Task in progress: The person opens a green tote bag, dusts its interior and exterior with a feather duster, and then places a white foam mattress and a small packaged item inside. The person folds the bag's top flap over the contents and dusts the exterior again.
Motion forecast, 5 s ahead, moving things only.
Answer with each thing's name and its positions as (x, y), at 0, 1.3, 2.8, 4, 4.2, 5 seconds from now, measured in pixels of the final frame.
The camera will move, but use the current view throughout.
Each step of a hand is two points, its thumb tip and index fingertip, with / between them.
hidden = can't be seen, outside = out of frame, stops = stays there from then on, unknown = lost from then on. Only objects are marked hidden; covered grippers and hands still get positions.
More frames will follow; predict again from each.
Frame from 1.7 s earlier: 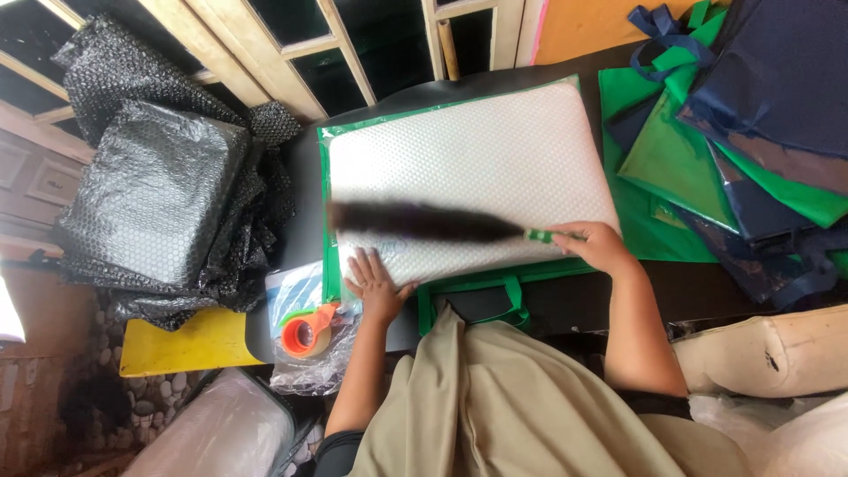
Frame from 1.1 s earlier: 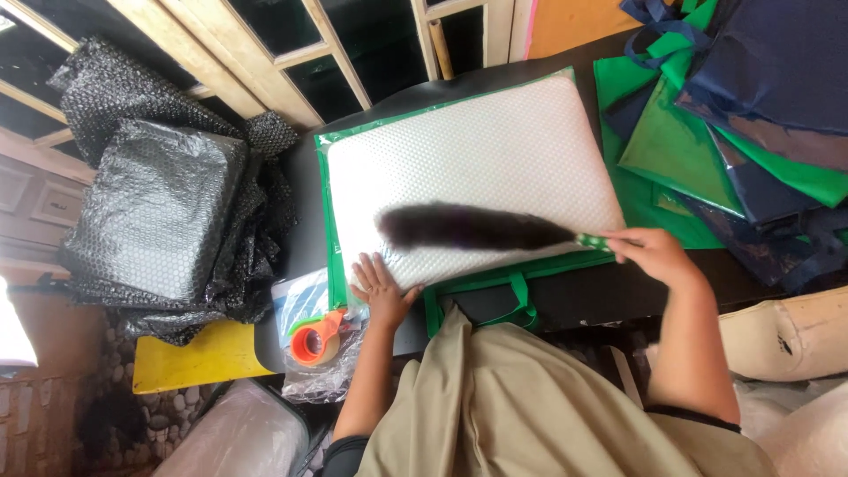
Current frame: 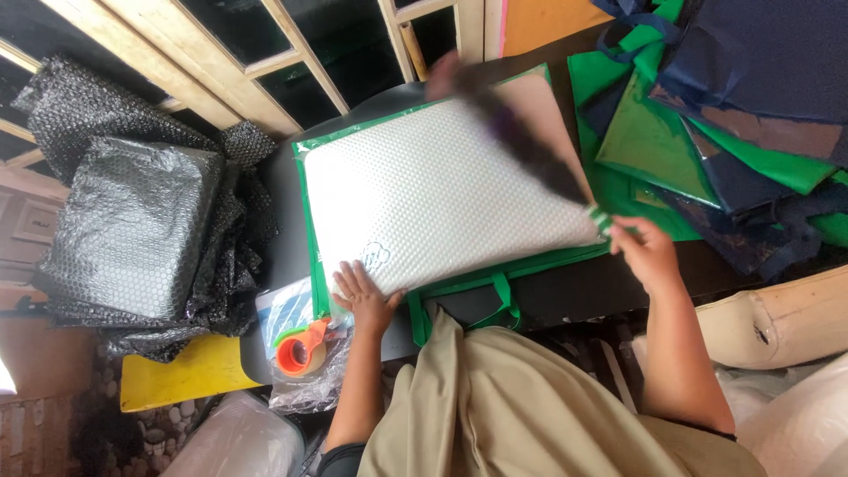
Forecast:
dark feather duster: (525, 146) (634, 140) (635, 150) (386, 228) (417, 164) (434, 226)
white foam mattress pad in plastic wrap: (444, 186) (466, 255) (447, 188) (440, 194) stops
left hand: (402, 293)/(353, 262) (254, 333)/(259, 319) (357, 277)/(326, 264) (402, 273)/(386, 252) stops
right hand: (614, 228)/(616, 220) (700, 244)/(688, 196) (644, 244)/(660, 238) (479, 249)/(478, 238) (478, 229)/(484, 215) (532, 241)/(528, 232)

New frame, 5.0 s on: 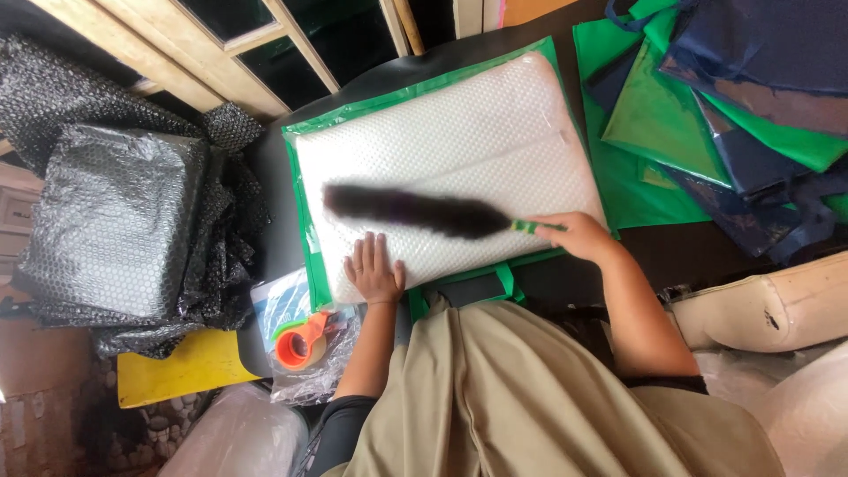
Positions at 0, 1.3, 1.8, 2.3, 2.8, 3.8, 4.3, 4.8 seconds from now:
dark feather duster: (435, 213) (531, 164) (515, 196) (512, 154) (640, 98) (776, 99) (776, 99) hidden
white foam mattress pad in plastic wrap: (444, 172) (444, 172) (444, 172) (444, 172) (444, 172) (463, 190) (524, 238) (660, 210)
right hand: (536, 227)/(532, 217) (653, 223)/(647, 208) (654, 238)/(644, 222) (647, 225)/(641, 208) (698, 203)/(701, 182) (610, 207)/(617, 202) (741, 235)/(756, 183) (838, 301)/(831, 350)

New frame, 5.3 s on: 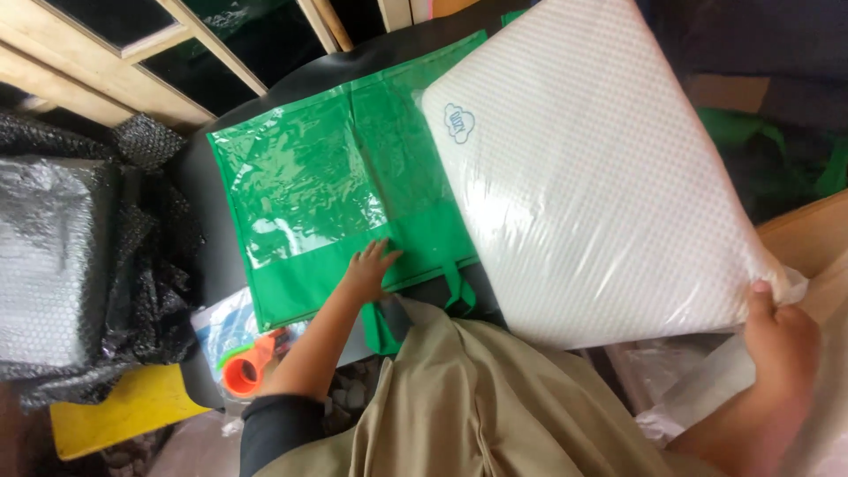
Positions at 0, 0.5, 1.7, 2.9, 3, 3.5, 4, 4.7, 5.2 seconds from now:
white foam mattress pad in plastic wrap: (596, 186) (556, 251) (546, 256) (508, 352) (507, 335) (508, 314) (517, 310) (517, 320) (529, 301)
green tote bag with clear window: (360, 179) (358, 173) (369, 163) (360, 154) (358, 150) (370, 153) (377, 135) (375, 137) (380, 144)
left hand: (388, 298)/(400, 250) (361, 304)/(377, 273) (375, 259)/(395, 226) (400, 293)/(407, 277) (405, 293)/(411, 278) (416, 267)/(421, 255) (461, 204)/(462, 197) (395, 151)/(396, 150) (407, 183)/(409, 177)
right hand: (764, 283)/(762, 328) (641, 397)/(603, 433) (455, 285)/(466, 294) (435, 453)/(446, 475) (414, 428)/(428, 436) (423, 361)/(440, 357) (445, 343)/(458, 314) (433, 335)/(440, 310) (435, 266)/(443, 240)

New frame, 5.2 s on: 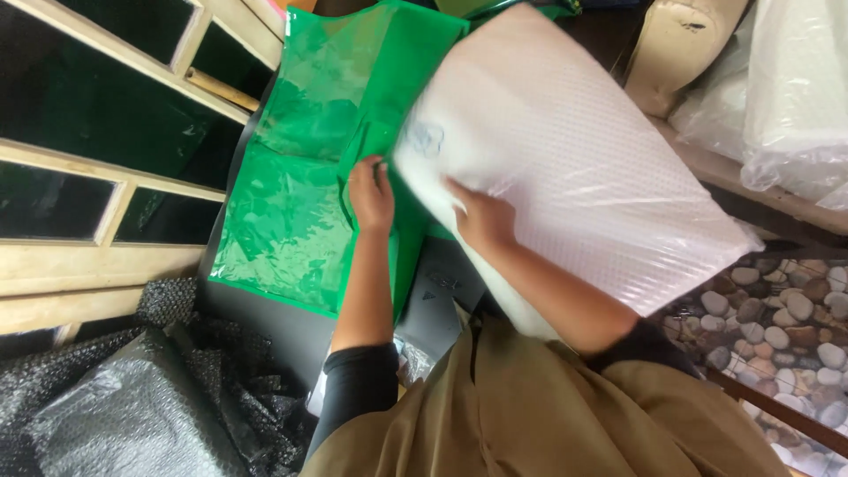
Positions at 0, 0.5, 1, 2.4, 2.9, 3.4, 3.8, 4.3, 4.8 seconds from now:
white foam mattress pad in plastic wrap: (556, 172) (542, 163) (526, 163) (483, 146) (434, 154) (386, 134) (371, 136) (363, 179) (351, 180)
green tote bag with clear window: (338, 159) (332, 162) (329, 157) (336, 155) (314, 166) (297, 178) (314, 162) (308, 173) (314, 173)
left hand: (381, 166)/(379, 159) (414, 294)/(387, 268) (408, 307)/(396, 302) (391, 287)/(376, 284) (384, 295)/(379, 287) (387, 295)/(385, 296) (385, 299)/(378, 298) (344, 320)/(337, 325) (481, 188)/(482, 192)
right hand: (457, 209)/(445, 182) (463, 276)/(448, 227) (483, 303)/(456, 300) (515, 313)/(529, 288) (435, 291)/(450, 262) (347, 266)/(362, 243) (362, 282)/(379, 287) (455, 40)/(450, 12) (426, 56)/(420, 55)

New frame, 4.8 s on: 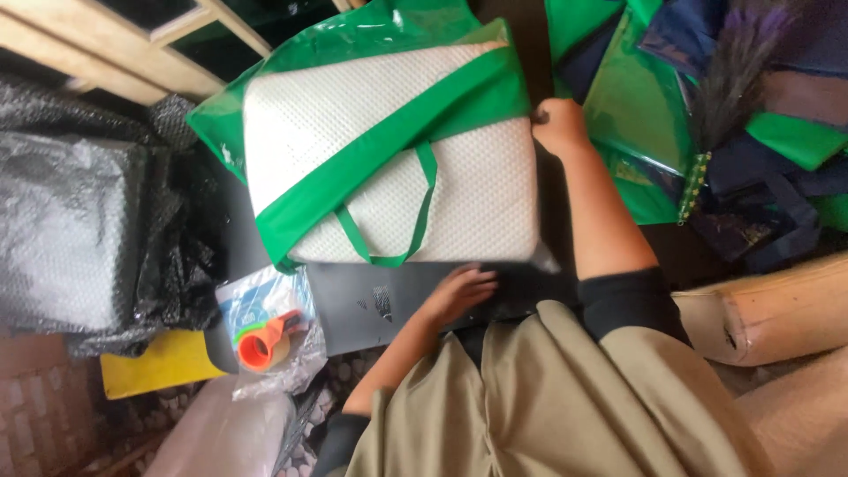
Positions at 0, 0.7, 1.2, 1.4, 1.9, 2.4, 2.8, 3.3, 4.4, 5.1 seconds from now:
white foam mattress pad in plastic wrap: (394, 159) (365, 142) (396, 136) (401, 138) (404, 159) stops
green tote bag with clear window: (371, 126) (370, 156) (400, 150) (406, 151) (411, 173) stops
orange tape dispenser: (262, 344) (262, 344) (262, 344) (262, 344) (262, 344) (267, 339) (214, 282) (235, 270) stops
clear plastic bag of leaflets: (272, 329) (272, 329) (272, 329) (272, 329) (272, 329) (272, 329) (272, 329) (261, 348) (244, 352) (263, 340)
left hand: (472, 271)/(475, 267) (469, 234)/(482, 229) (439, 258)/(430, 252) (361, 293)/(343, 280) (293, 358)/(287, 363) (270, 352)/(256, 346) (226, 297)/(217, 298) (248, 337)/(234, 336) (276, 368)/(270, 358) (291, 322)/(286, 339)
right hand: (537, 128)/(534, 121) (506, 302)/(507, 292) (577, 213)/(586, 204) (576, 198)/(586, 191) (462, 216)/(465, 190) (399, 231)/(402, 190) (401, 232)/(404, 190) (401, 235)/(403, 192) (463, 241)/(443, 240) (458, 247)/(441, 243)

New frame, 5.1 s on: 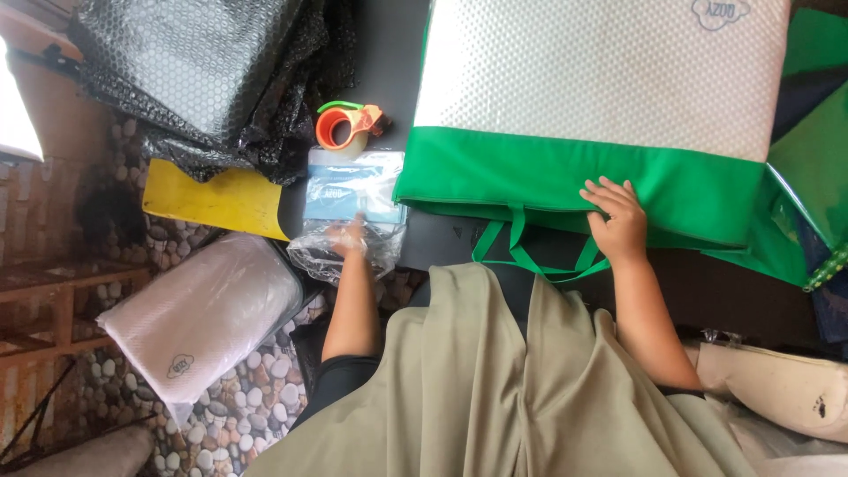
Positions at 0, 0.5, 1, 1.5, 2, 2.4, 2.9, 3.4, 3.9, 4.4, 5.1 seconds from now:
green tote bag with clear window: (592, 113) (592, 113) (592, 113) (592, 113) (592, 113) (592, 113) (576, 127) (588, 117) (587, 109) (590, 99) (591, 109)
blue product leaflet: (355, 199) (352, 214) (353, 236) (337, 289) (265, 304) (521, 147) (690, 284) (563, 227) (588, 125) (593, 56) (601, 64)
left hand: (355, 210)/(338, 225) (354, 228)/(344, 238) (355, 249)/(341, 253) (331, 316)/(323, 309) (265, 305)/(264, 303) (483, 196)/(480, 187) (521, 208)/(525, 214) (493, 189)/(503, 192) (482, 212)/(494, 220) (405, 206)/(416, 198) (408, 188)/(406, 188)
right hand: (590, 208)/(580, 195) (587, 207)/(576, 195) (586, 205)/(577, 193) (587, 207)/(579, 195) (541, 246)/(545, 200) (523, 242)/(538, 204) (685, 329)/(709, 317) (601, 252)/(610, 234) (552, 228)/(573, 210) (573, 128)/(582, 96) (439, 235)/(441, 221)

